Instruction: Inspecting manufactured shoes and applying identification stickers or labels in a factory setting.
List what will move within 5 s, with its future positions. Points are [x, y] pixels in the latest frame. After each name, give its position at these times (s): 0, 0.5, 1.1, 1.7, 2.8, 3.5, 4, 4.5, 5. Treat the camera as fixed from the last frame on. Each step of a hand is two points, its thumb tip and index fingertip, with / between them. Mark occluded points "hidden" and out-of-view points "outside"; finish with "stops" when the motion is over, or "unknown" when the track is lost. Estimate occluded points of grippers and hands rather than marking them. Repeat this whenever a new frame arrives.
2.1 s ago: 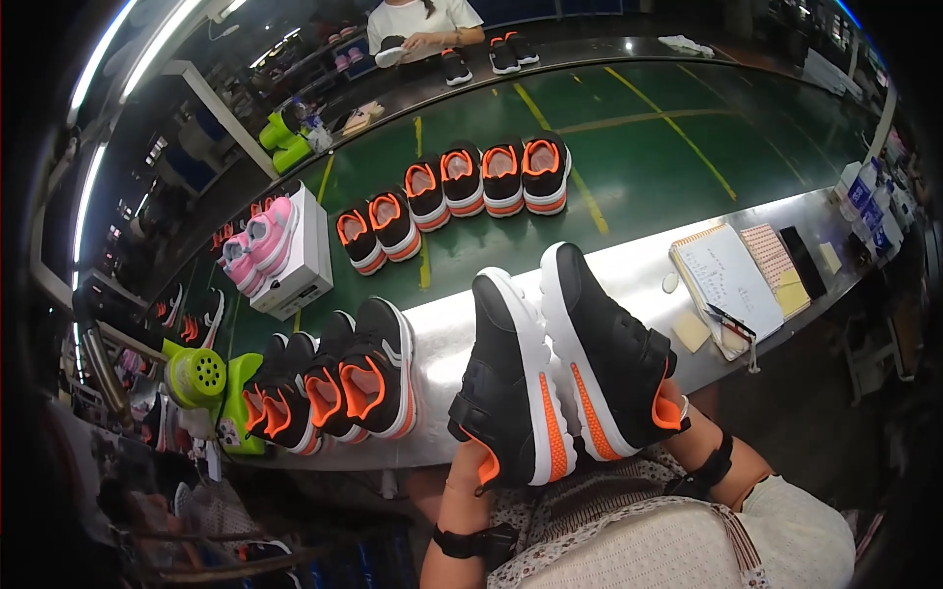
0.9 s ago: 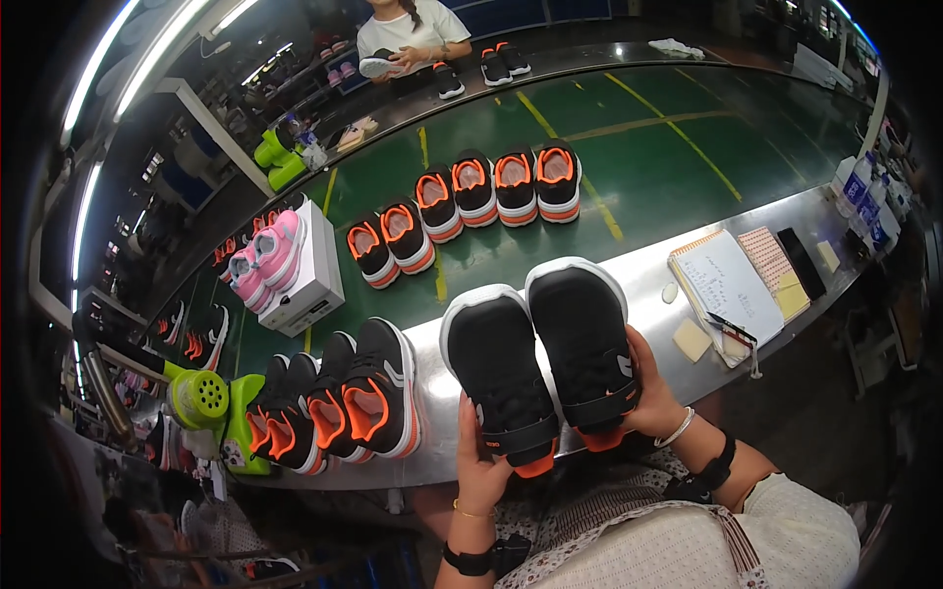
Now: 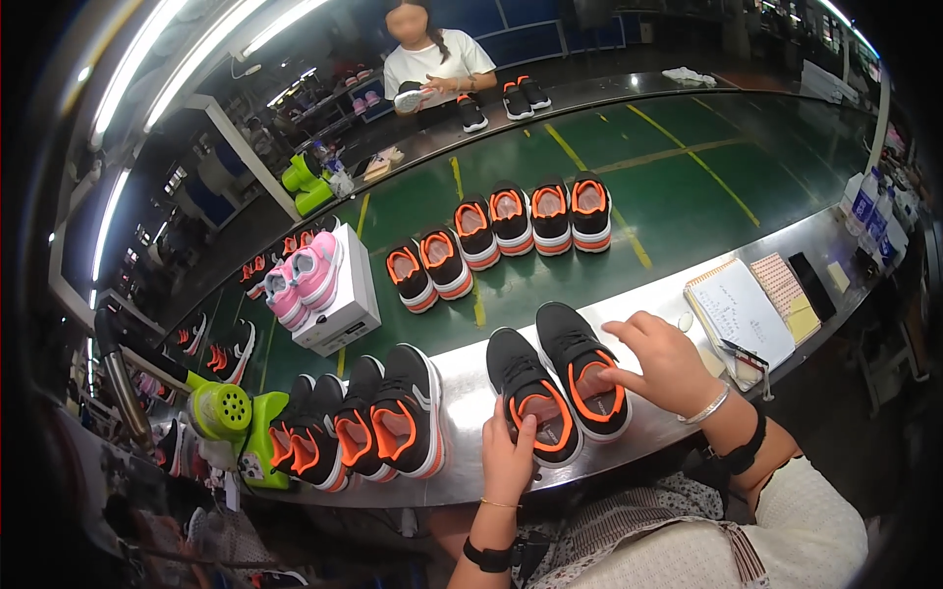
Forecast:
black and orange sneaker: [530, 395] [560, 355] [693, 156] stops
black and orange sneaker: [584, 368] [609, 308] [738, 161] stops
black and orange sneaker: [550, 216] [550, 216] [550, 216] [569, 254] [444, 426] [445, 432] [442, 434] [429, 434] [420, 440]
black and orange sneaker: [591, 212] [591, 212] [591, 212] [615, 257] [525, 399] [519, 416] [520, 415] [509, 410] [493, 416]
left hand: [534, 419]/[499, 398] [492, 435]/[484, 428] [485, 446]/[478, 439] [471, 450]/[462, 439] [420, 460]/[426, 435] [424, 467]/[446, 444] [423, 474]/[438, 452] [408, 481]/[426, 458] [397, 478]/[418, 460]
right hand: [610, 372]/[623, 318] [624, 416]/[620, 370] [626, 219]/[613, 186] [564, 274]/[592, 262] [553, 417]/[543, 388] [548, 419]/[516, 417] [547, 423]/[521, 417] [544, 427]/[515, 423] [528, 434]/[502, 430]

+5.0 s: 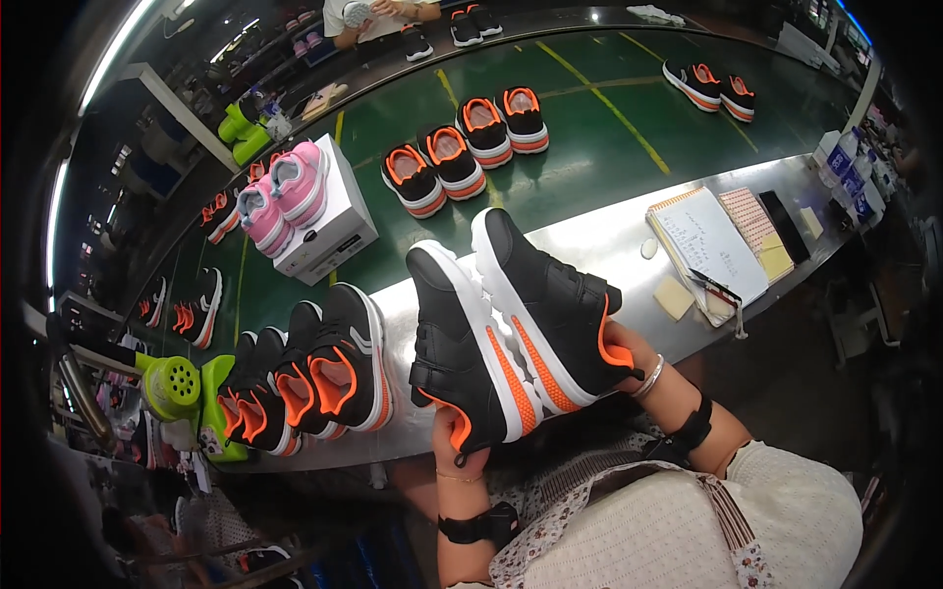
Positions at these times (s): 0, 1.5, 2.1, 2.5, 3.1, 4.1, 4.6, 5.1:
black and orange sneaker: [464, 350] [428, 334] [407, 342] [410, 346] [407, 356] [408, 371] [398, 379] [398, 385]
black and orange sneaker: [548, 309] [514, 301] [505, 302] [507, 307] [498, 314] [505, 335] [488, 343] [485, 309]
beige square eraser pad: [673, 297] [673, 297] [673, 297] [673, 297] [673, 297] [673, 297] [673, 297] [625, 313]
left hand: [444, 401]/[463, 374] [469, 416]/[411, 373] [436, 416]/[404, 380] [441, 413]/[423, 382] [434, 416]/[412, 404] [374, 370]/[389, 354] [365, 377]/[384, 356] [366, 393]/[368, 379]
right hand: [591, 322]/[563, 321] [552, 373]/[550, 315] [549, 375]/[527, 335] [539, 377]/[524, 343] [524, 382]/[535, 367] [502, 317]/[505, 299] [507, 347]/[510, 318] [590, 338]/[590, 307]

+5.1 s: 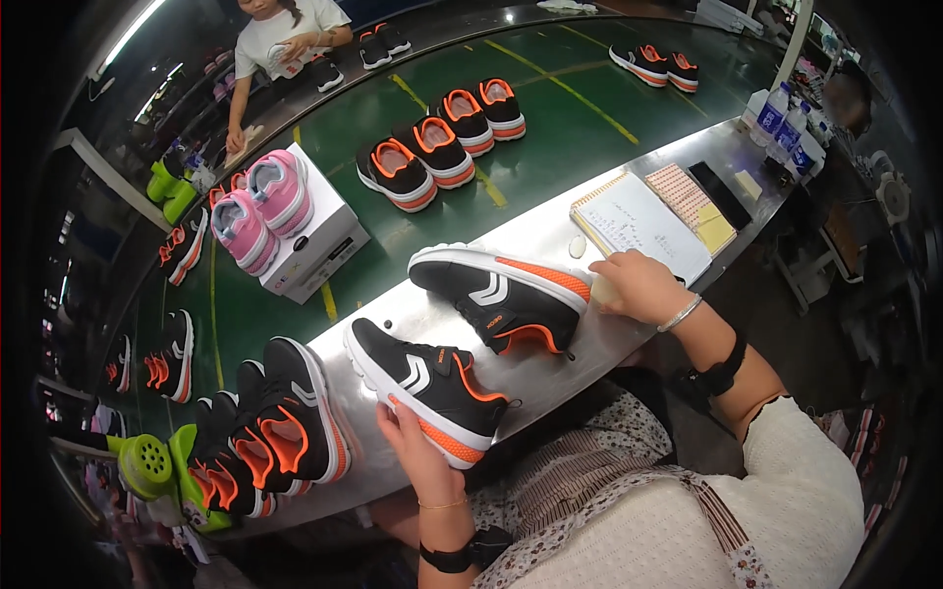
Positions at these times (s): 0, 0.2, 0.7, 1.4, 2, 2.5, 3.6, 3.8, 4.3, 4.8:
black and orange sneaker: [427, 390] [417, 392] [409, 390] [401, 398] [389, 404] [380, 409] [388, 416] [369, 408] [346, 419] [346, 419]
beige square eraser pad: [604, 292] [597, 289] [429, 396] [444, 404] [456, 409] [571, 336] [524, 326] stops
pair of black and orange sneakers: [482, 115] [482, 115] [482, 115] [482, 115] [482, 115] [482, 115] [466, 98] [471, 100] [592, 70] [737, 173]
left hand: [395, 406]/[387, 394] [389, 403]/[358, 393] [380, 366]/[352, 350] [370, 372]/[341, 353] [356, 379]/[330, 362] [349, 388]/[325, 367] [356, 440]/[347, 429] [353, 445]/[344, 435] [317, 436]/[314, 427] [307, 441]/[303, 433]
right hand: [606, 300]/[599, 272] [596, 295]/[590, 265] [440, 403]/[442, 393] [489, 437]/[494, 428] [465, 421]/[472, 412] [575, 328]/[581, 310] [504, 133]/[491, 95] [485, 141]/[488, 106] [589, 120]/[594, 92] [745, 209]/[755, 185]

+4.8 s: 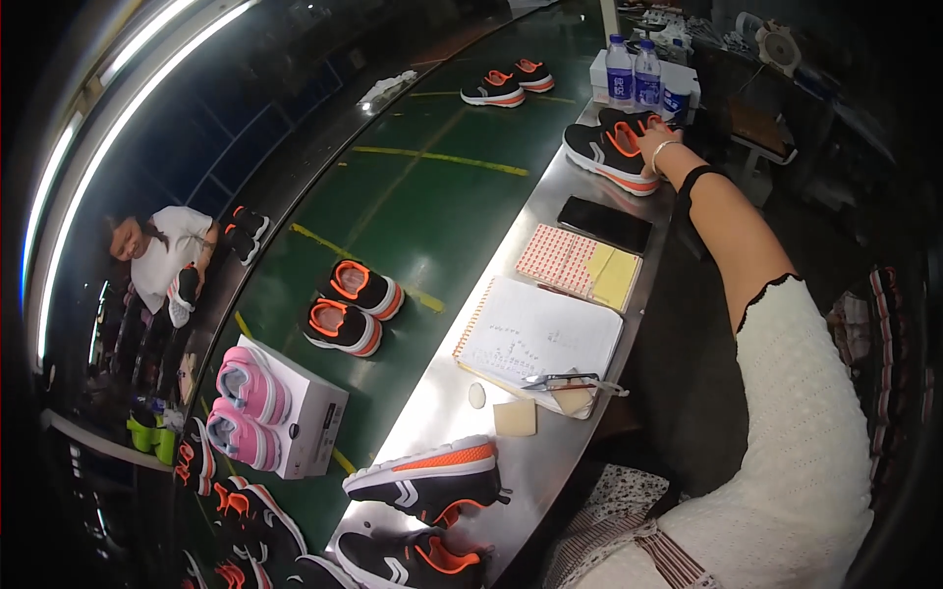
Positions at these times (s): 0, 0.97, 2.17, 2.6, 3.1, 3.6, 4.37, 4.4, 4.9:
pair of black and orange sneakers: [354, 308] [361, 259] [569, 240] stops
pair of black and orange sneakers: [259, 523] [259, 523] [259, 523] [259, 523] [259, 523] [259, 523] [263, 505] [263, 504] [245, 499]
left hand: outside/[388, 585] outside/[381, 586] outside outside outside outside/[315, 587] [268, 502]/[245, 491] [268, 501]/[245, 490] [268, 512]/[238, 496]
right hand: [649, 176]/[645, 148] [390, 307]/[391, 272] [829, 336]/[823, 327] [746, 388]/[736, 377] [691, 441]/[663, 426] [621, 523]/[602, 521] [668, 434]/[668, 426] [669, 435]/[669, 427] [669, 459]/[666, 452]

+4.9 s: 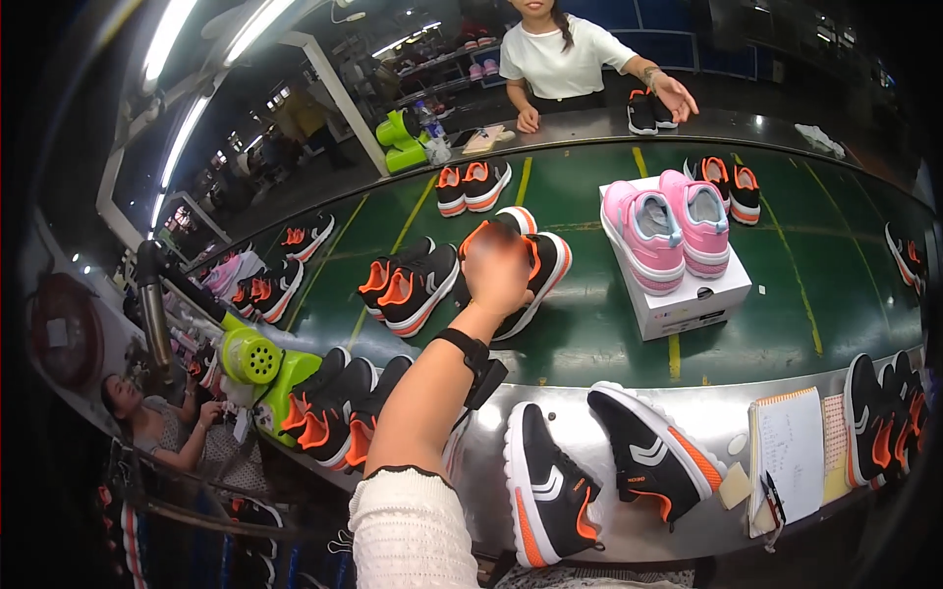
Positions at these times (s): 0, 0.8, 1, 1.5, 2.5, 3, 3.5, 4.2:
pair of black and orange sneakers: [519, 268] [284, 582] outside [187, 558] hidden hidden hidden hidden
left hand: [531, 302]/[518, 260] [303, 575]/[266, 567] outside [187, 552]/[172, 553] [542, 508]/[540, 461] [746, 503]/[741, 467] [839, 500]/[829, 470] outside/[774, 579]
right hand: outside [730, 489]/[731, 481] [734, 489]/[735, 480] [780, 522]/[786, 518] [748, 588]/[749, 585] outside outside outside

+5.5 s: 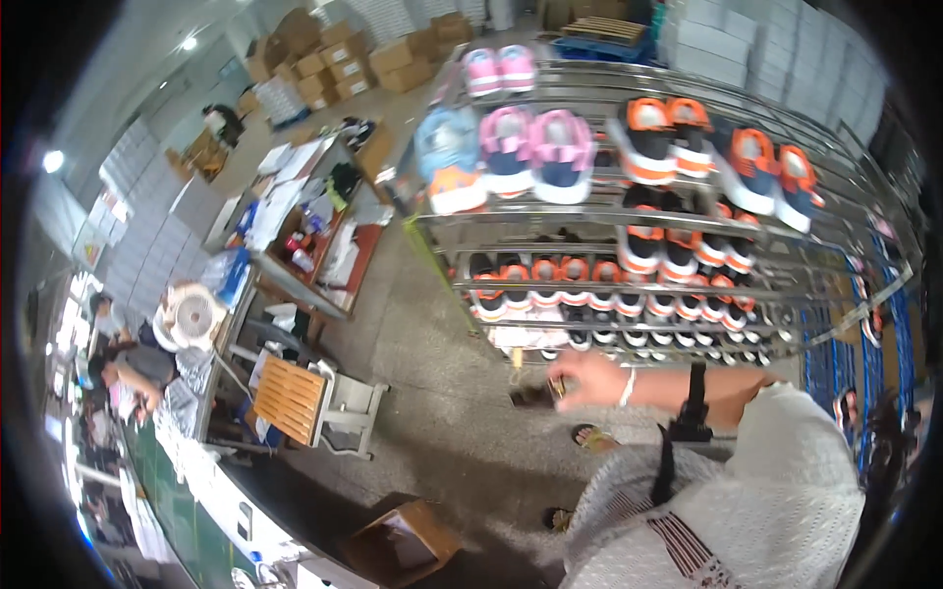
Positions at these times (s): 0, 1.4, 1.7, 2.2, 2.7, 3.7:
left hand: [533, 530]/[530, 529] [716, 545]/[713, 536] [741, 521]/[740, 507] [714, 521]/[709, 514] [732, 463]/[728, 459] [635, 175]/[625, 132]
right hand: [561, 408]/[551, 376] [614, 567]/[590, 577] outside outside outside [759, 350]/[775, 318]

